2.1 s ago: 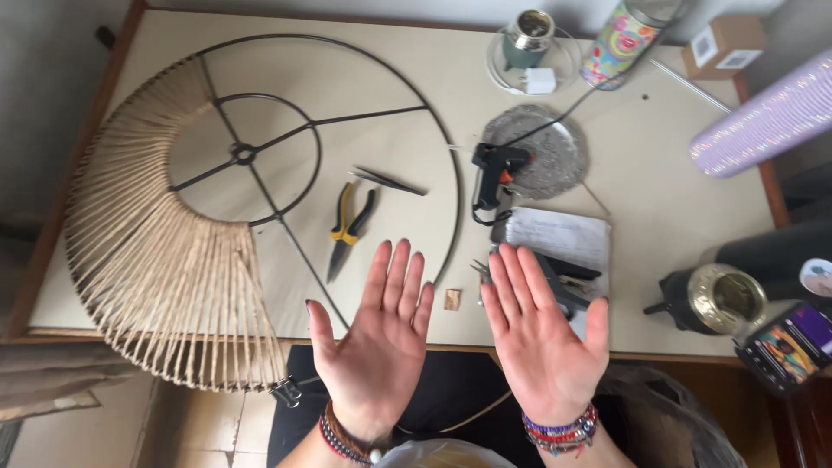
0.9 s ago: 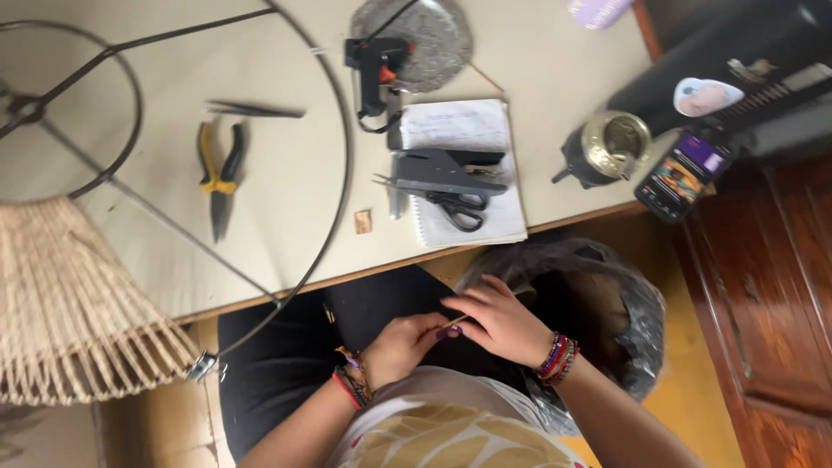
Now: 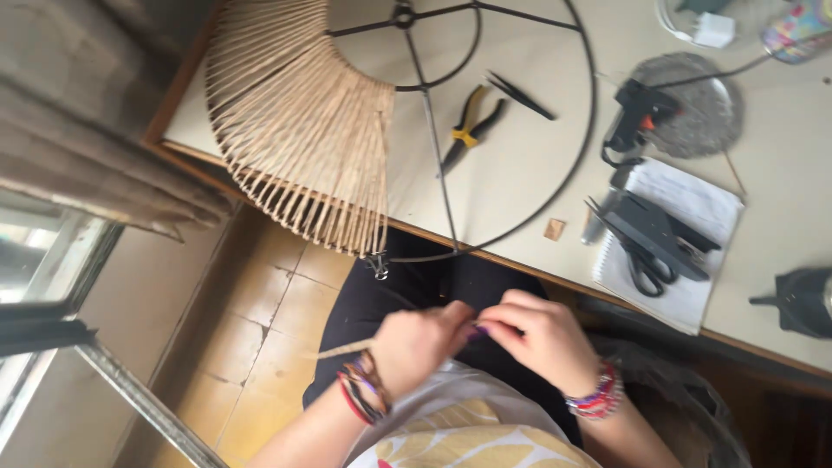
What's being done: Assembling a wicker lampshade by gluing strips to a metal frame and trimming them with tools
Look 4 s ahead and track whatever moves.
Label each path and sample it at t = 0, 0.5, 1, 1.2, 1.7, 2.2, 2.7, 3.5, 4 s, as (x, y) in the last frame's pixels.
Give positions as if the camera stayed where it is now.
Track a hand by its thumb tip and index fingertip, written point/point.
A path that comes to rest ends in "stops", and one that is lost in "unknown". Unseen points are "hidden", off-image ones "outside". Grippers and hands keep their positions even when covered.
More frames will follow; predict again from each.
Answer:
long wicker strip: (471, 324) (479, 323) (459, 288) (455, 298) (489, 287) (491, 238) (445, 214) (499, 243) (468, 185)
left hand: (475, 329)/(464, 318) (471, 339)/(466, 327) (403, 295)/(407, 294) (436, 311)/(429, 296) (486, 304)/(470, 290) (426, 238)/(425, 224) (354, 232)/(357, 237) (453, 234)/(433, 177) (351, 212)/(341, 210)
right hand: (483, 323)/(482, 320) (500, 325)/(497, 319) (558, 306)/(548, 299) (543, 303)/(534, 297) (503, 288)/(498, 284) (526, 241)/(517, 237) (581, 246)/(570, 241) (552, 252)/(545, 250) (613, 254)/(605, 246)

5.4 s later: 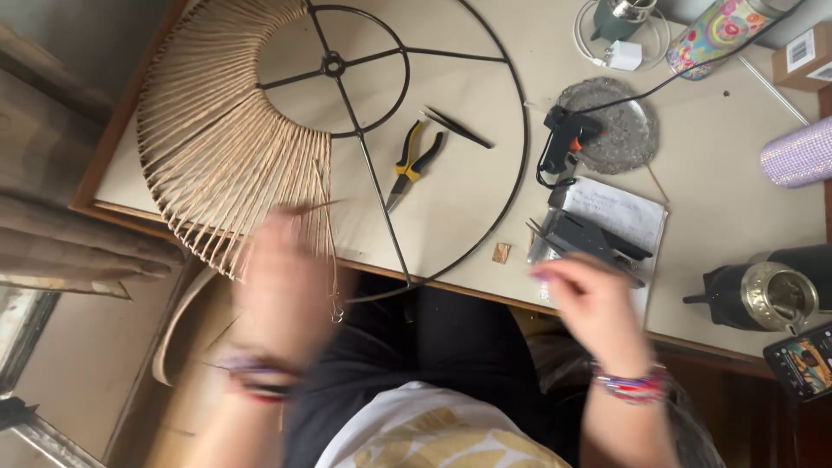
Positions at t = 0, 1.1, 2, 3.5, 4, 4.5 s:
long wicker strip: (318, 205) (344, 321) (413, 308) (417, 324) (415, 323) (605, 297)
black scissors: (559, 252) (559, 252) (559, 252) (610, 329) (594, 314) (591, 274)
left hand: (353, 262)/(344, 254) (524, 334)/(539, 277) (550, 339)/(568, 282) (550, 300)/(552, 304) (538, 286)/(545, 292) (593, 302)/(589, 318)
right hand: (545, 274)/(531, 270) (531, 310)/(533, 308) (570, 321)/(563, 317) (594, 349)/(574, 332) (593, 354)/(609, 305) (713, 340)/(764, 342)

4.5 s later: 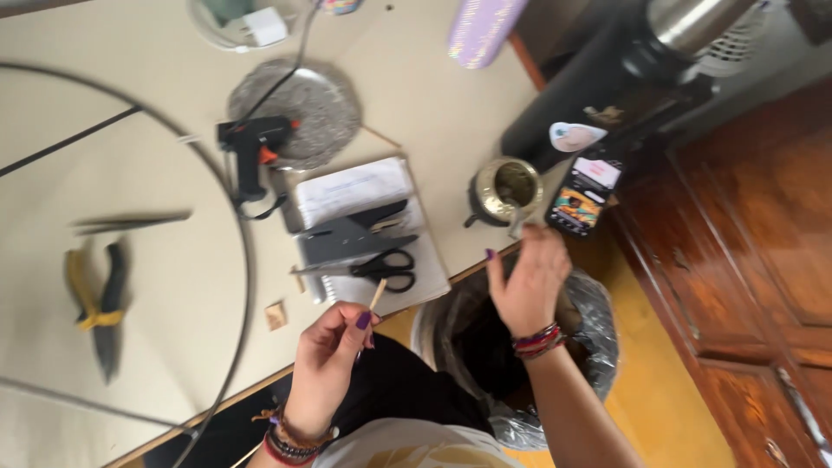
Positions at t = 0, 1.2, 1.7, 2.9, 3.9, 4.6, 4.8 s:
long wicker strip: (374, 299) (274, 373) (171, 386) outside outside (10, 441) outside
yellow and black pliers: (99, 316) (99, 316) (99, 316) (191, 331) (121, 394) (131, 353) (118, 348)
left hand: (363, 316)/(376, 327) (264, 394)/(279, 394) (160, 417)/(188, 390) outside outside (23, 465)/(13, 429) outside
right hand: (492, 252)/(526, 226) (279, 348)/(273, 343) (254, 334)/(237, 332) (218, 328)/(175, 326) (147, 376)/(123, 379) (167, 341)/(129, 346) (159, 335)/(106, 338)

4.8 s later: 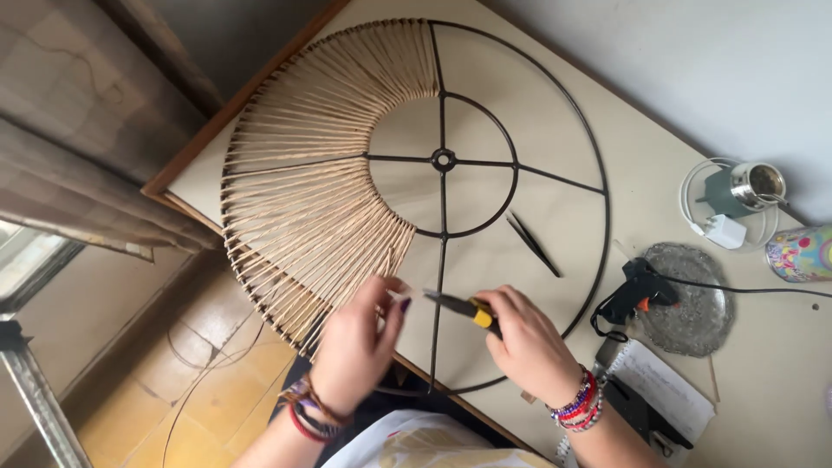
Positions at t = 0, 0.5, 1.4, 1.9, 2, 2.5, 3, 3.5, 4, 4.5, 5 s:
long wicker strip: (398, 295) (399, 294) (410, 296) (413, 290) (413, 289) (413, 283) (409, 213) (296, 136) (407, 190) (419, 214) (420, 214)
yellow and black pliers: (476, 312) (484, 320) (464, 310) (465, 299) (465, 298) (511, 306) (491, 289) (510, 305) stops
black hot glue gun: (637, 290) (637, 290) (637, 290) (637, 290) (637, 290) (637, 290) (637, 290) (637, 290) (637, 290) (637, 290) (662, 292)
left hand: (403, 305)/(403, 294) (413, 316)/(394, 315) (418, 303)/(413, 298) (419, 298)/(416, 289) (419, 296)/(417, 286) (415, 297)/(416, 275) (395, 207)/(405, 212) (422, 217)/(423, 247) (434, 302)/(461, 277) (484, 352)/(491, 344) (499, 347)/(504, 341)
right hand: (495, 331)/(477, 299) (499, 341)/(484, 307) (484, 320)/(473, 305) (482, 314)/(473, 286) (482, 313)/(476, 294) (504, 328)/(512, 316) (485, 306)/(515, 298) (436, 283)/(438, 271) (465, 333)/(464, 344) (607, 313)/(655, 305) (644, 305)/(679, 299)

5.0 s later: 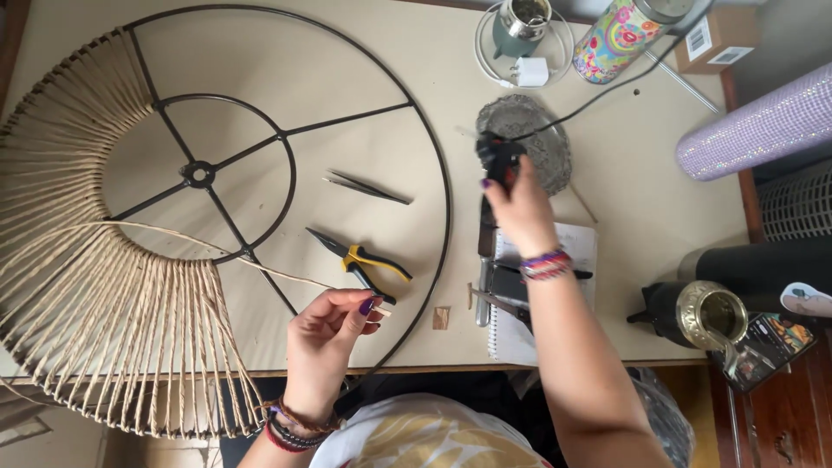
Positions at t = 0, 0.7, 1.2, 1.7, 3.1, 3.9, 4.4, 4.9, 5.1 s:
long wicker strip: (195, 239) (198, 240) (199, 241) (197, 241) (102, 247) (101, 242) (108, 238) (105, 238) (101, 240)
black hot glue gun: (499, 159) (502, 175) (534, 168) (475, 200) (263, 265) (296, 273) (291, 264) (289, 264) (296, 268)
round silver plate: (524, 146) (515, 146) (492, 156) stops
left hand: (365, 307)/(370, 298) (367, 306)/(372, 296) (368, 302)/(374, 295) (368, 306)/(396, 282) (319, 268)/(306, 269) (346, 276)/(339, 283) (342, 274)/(325, 278) (337, 274)/(322, 287) (345, 280)/(328, 288)
right hand: (488, 181)/(518, 156) (510, 193)/(504, 177) (552, 188)/(533, 184) (519, 238)/(461, 227) (480, 291)/(462, 312) (380, 352)/(383, 338) (435, 294)/(437, 296) (420, 296)/(408, 289) (436, 277)/(425, 284)

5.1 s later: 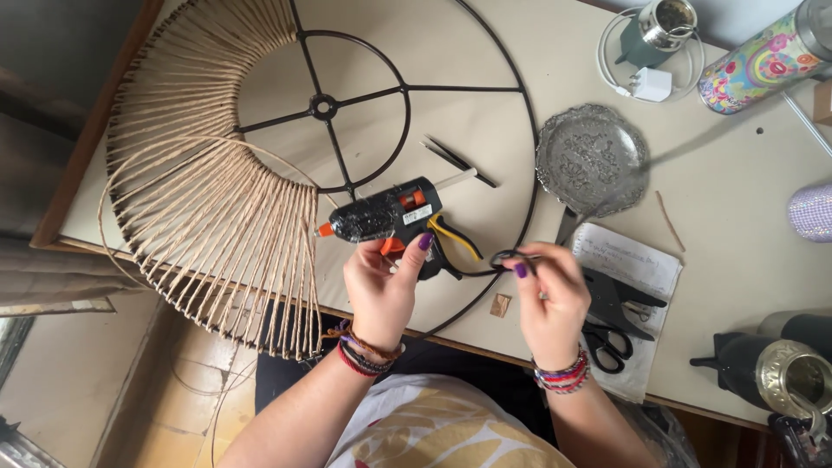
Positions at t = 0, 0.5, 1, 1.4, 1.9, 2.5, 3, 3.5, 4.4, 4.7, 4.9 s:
long wicker strip: (234, 142) (243, 148) (243, 149) (236, 156) (241, 156) (243, 160) (246, 161) (259, 166) (256, 154) (248, 152) (248, 151)
black hot glue gun: (389, 216) (397, 221) (417, 232) (406, 241) (408, 249) (431, 270) (431, 265) (477, 239) (522, 282) (514, 293) (510, 299)
left hand: (431, 238)/(410, 243) (436, 242)/(409, 246) (446, 263)/(425, 253) (433, 271)/(412, 285) (435, 276)/(423, 284) (452, 293)/(423, 307) (457, 293)/(443, 289) (433, 314)/(447, 251) (403, 284)/(408, 265) (399, 273)/(404, 256) (396, 271)/(400, 264)
right hand: (525, 258)/(510, 262) (568, 255)/(572, 294) (564, 250)/(592, 237) (503, 310)/(530, 354) (475, 297)/(500, 230) (463, 257)/(519, 193) (476, 273)/(505, 207) (466, 273)/(473, 264) (510, 309)/(520, 277) (507, 320)/(517, 289) (505, 320)/(504, 302)

